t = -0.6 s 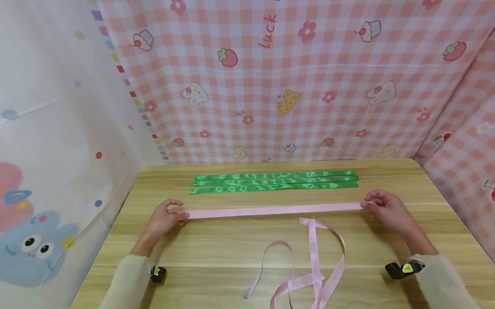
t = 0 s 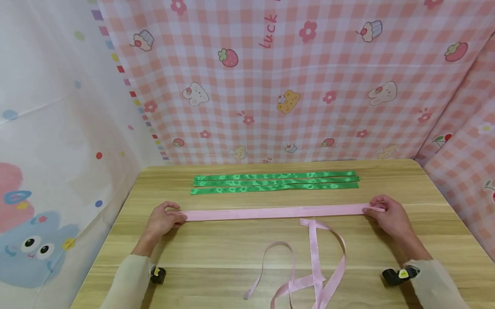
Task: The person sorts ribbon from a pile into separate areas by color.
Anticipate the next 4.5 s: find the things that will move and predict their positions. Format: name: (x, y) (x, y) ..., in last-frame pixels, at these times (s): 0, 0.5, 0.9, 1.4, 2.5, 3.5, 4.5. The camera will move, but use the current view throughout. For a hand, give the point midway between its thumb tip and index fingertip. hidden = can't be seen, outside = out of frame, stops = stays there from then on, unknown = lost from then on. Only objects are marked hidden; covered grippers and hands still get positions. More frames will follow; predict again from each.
pink satin ribbon: (291, 295) (291, 295) (291, 295) (291, 295) (291, 292) (286, 229) (276, 213)
left hand: (185, 210) (184, 211) (184, 209) (180, 206) (271, 240) (239, 214) (189, 206)
right hand: (360, 204) (361, 206) (361, 206) (363, 203) (296, 240) (326, 229) (364, 205)

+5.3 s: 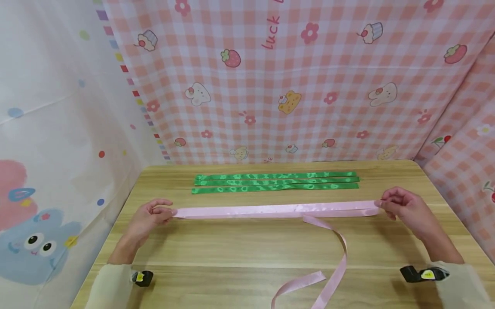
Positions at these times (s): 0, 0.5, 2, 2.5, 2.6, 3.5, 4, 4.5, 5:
pink satin ribbon: (277, 209) (277, 216) (276, 220) stops
pink satin ribbon: (329, 288) (329, 288) (329, 288) (329, 289) (329, 289) (301, 262) (289, 248) (280, 232) (278, 230)
left hand: (177, 205) (176, 208) (194, 213) (260, 241) (270, 248) (298, 255) (270, 237) (236, 226) (211, 224)
right hand: (371, 200) (368, 207) (350, 221) (332, 255) (332, 256) (304, 255) (306, 244) (325, 225) (351, 216)

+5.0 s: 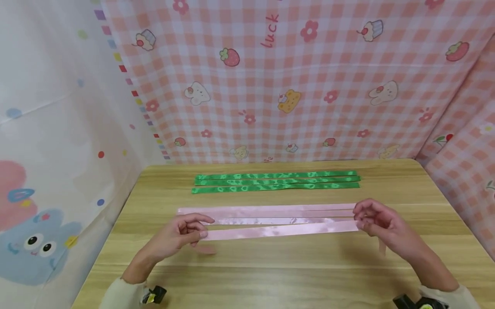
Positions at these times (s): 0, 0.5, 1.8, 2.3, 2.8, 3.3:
left hand: (210, 224) (190, 223) (175, 219) stops
right hand: (351, 216) (360, 216) (367, 218) (369, 219) stops

